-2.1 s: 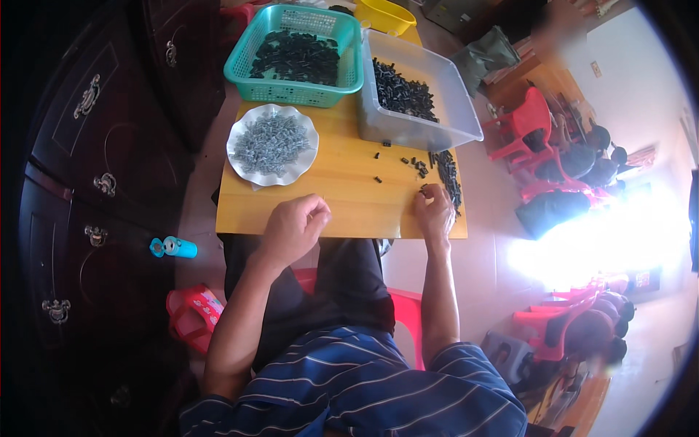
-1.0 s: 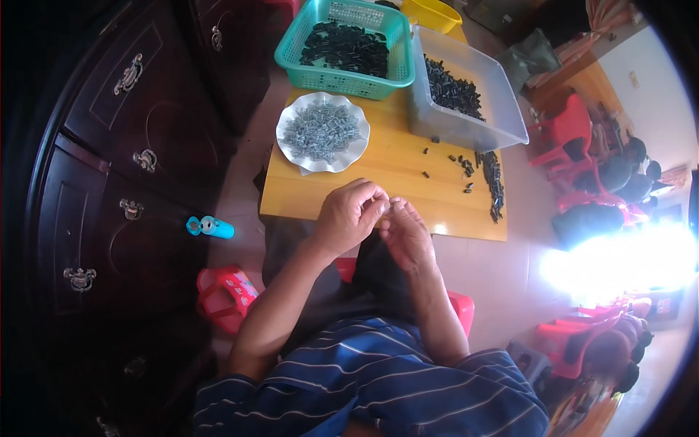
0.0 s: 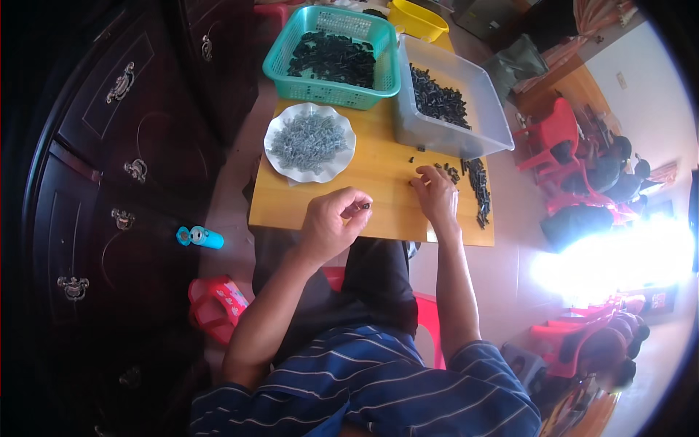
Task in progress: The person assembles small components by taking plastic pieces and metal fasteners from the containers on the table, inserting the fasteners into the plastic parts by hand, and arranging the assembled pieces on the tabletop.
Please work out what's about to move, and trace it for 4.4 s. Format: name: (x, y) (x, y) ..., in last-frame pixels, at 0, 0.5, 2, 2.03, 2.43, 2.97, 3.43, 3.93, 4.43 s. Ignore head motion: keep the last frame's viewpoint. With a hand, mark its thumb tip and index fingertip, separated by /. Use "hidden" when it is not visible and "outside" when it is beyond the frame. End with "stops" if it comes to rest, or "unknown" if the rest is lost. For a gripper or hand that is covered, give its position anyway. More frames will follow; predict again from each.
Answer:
right hand: (418, 180)/(422, 173) (406, 177)/(407, 178) (379, 205)/(380, 201) (379, 205)/(380, 201) (386, 203)/(385, 198) (386, 199)/(374, 202) (379, 200)/(374, 210) (389, 198)/(366, 203) (382, 200)/(369, 214)

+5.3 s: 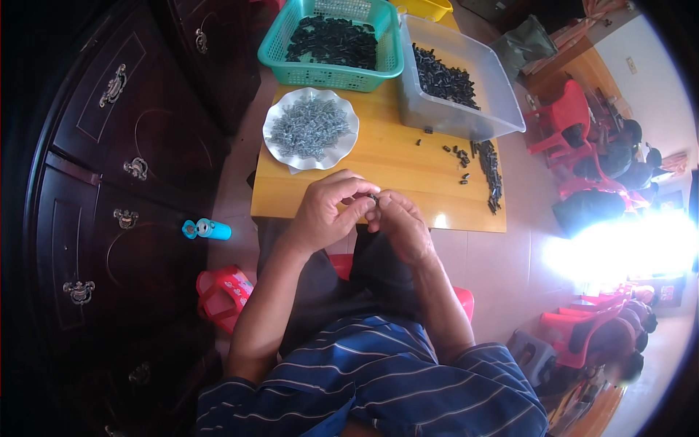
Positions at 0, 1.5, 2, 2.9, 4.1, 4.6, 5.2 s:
small black plastic piece: (375, 198) (380, 171) hidden hidden hidden hidden hidden
small black plastic piece: (377, 199) (383, 171) hidden hidden hidden hidden hidden
left hand: (371, 204)/(376, 188) (376, 205)/(375, 170) (374, 203)/(372, 197) (368, 204)/(369, 198) (375, 206)/(372, 203) stops
right hand: (384, 198)/(371, 206) (389, 172)/(375, 176) (428, 33)/(435, 15) (461, 165)/(463, 168) (461, 182)/(460, 176) (461, 183)/(466, 183) (471, 192)/(473, 190)

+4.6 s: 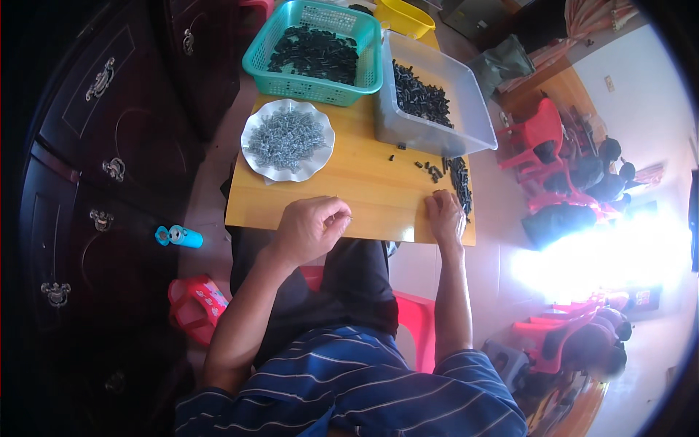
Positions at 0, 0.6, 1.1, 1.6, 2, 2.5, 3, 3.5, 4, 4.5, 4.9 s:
small black plastic piece: hidden (442, 205) (421, 210) (360, 223) (354, 224) (358, 216) (341, 202) (336, 202) (340, 201) stops
small black plastic piece: (391, 157) (391, 157) (391, 157) (391, 157) (391, 157) (391, 157) (391, 157) hidden hidden hidden (357, 195)
left hand: (346, 219)/(344, 218) (348, 218)/(344, 218) (348, 218)/(345, 218) (350, 217)/(347, 213) (349, 218)/(347, 214) (350, 219)/(357, 210) (342, 207)/(342, 198) (338, 210)/(340, 204) (338, 207)/(343, 199) (338, 203)/(345, 195) (338, 198)/(343, 193)
right hand: (431, 198)/(436, 197) (441, 206)/(443, 204) (424, 211)/(426, 207) (368, 227)/(367, 219) (360, 227)/(360, 217) (363, 218)/(364, 209) (382, 170)/(382, 174) (395, 156)/(398, 153) (394, 164)/(396, 159) (377, 181)/(375, 183) (369, 194)/(365, 186)

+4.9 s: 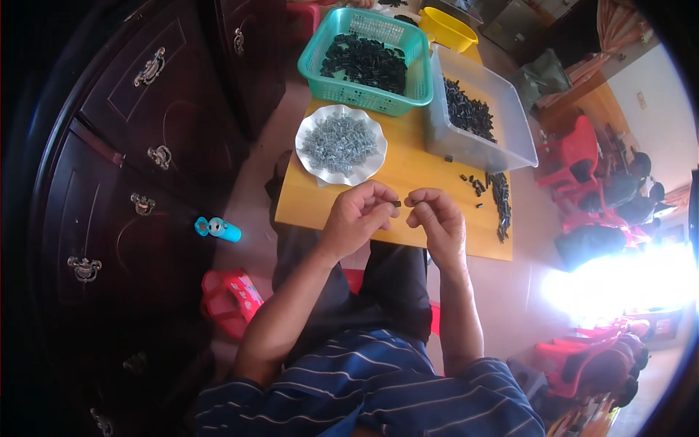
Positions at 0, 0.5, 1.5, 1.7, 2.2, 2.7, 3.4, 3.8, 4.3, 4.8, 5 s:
small black plastic piece: (396, 203) (401, 208) (403, 214) (401, 215) (396, 222) (394, 215) (392, 218) hidden hidden hidden hidden
small black plastic piece: (410, 202) (408, 209) (408, 214) (405, 216) (398, 223) (396, 217) (394, 218) hidden hidden hidden hidden
left hand: (390, 204)/(395, 200) (392, 206)/(398, 204) (395, 212)/(399, 211) (395, 213)/(398, 209) (394, 217)/(400, 213) (397, 225)/(404, 198) (399, 227)/(394, 213) (400, 217)/(399, 176) (270, 225)/(273, 220) (236, 342)/(238, 345) (242, 348)/(242, 351)
right hand: (419, 203)/(415, 195) (413, 213)/(413, 208) (411, 214)/(409, 210) (415, 218)/(407, 213) (406, 225)/(390, 230) (404, 218)/(386, 219) (413, 210)/(383, 211) (405, 184)/(390, 192) (404, 74)/(407, 55) (261, 335)/(252, 325) (259, 338)/(253, 331)

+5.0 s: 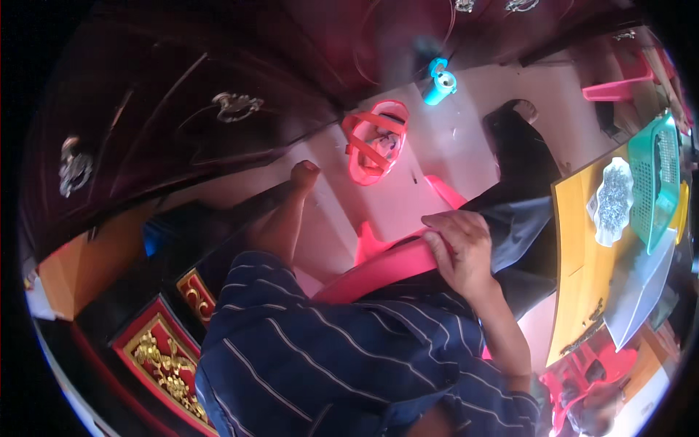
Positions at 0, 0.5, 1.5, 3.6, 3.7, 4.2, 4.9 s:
small black plastic part: hidden hidden hidden (469, 186) (475, 199) (498, 215) hidden
left hand: (319, 170)/(315, 173) (339, 150)/(335, 147) (359, 173)/(357, 174) (460, 187)/(470, 174) (470, 211)/(480, 197) (496, 213)/(505, 196) (516, 225)/(527, 210)
right hand: (426, 234)/(429, 222) (426, 237)/(429, 225) (429, 239)/(433, 224) (485, 187)/(472, 178) (484, 198)/(471, 194) (507, 221)/(502, 213) (515, 225)/(510, 218)

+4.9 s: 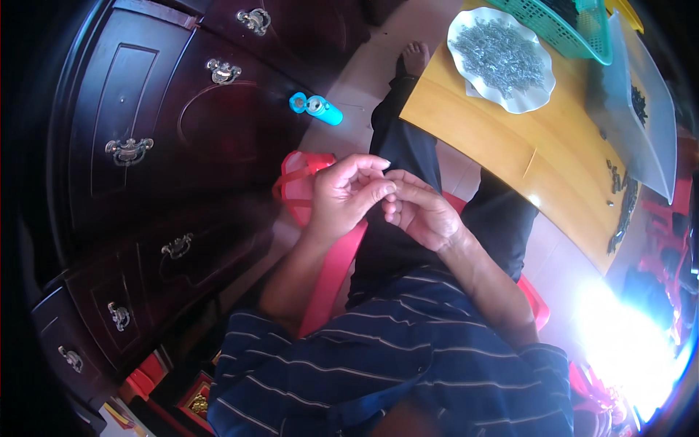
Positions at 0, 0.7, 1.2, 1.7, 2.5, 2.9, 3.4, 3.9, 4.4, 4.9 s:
small black plastic part: hidden hidden hidden (363, 210) hidden hidden (383, 213) (487, 240) (497, 280) (517, 269)
left hand: (389, 186)/(386, 165) (355, 178)/(343, 164) (367, 197)/(355, 181) (335, 160)/(336, 152) (363, 160)/(361, 161) (357, 163)/(353, 165) (333, 139)/(332, 139) (475, 129)/(477, 122) (580, 182)/(581, 181) (594, 176)/(595, 175)
right hand: (397, 184)/(387, 182) (359, 199)/(352, 186) (361, 199)/(356, 192) (368, 216)/(362, 204) (371, 205)/(361, 194) (363, 211)/(352, 202) (395, 218)/(389, 208) (491, 245)/(488, 237) (498, 288)/(494, 278) (518, 275)/(514, 268)

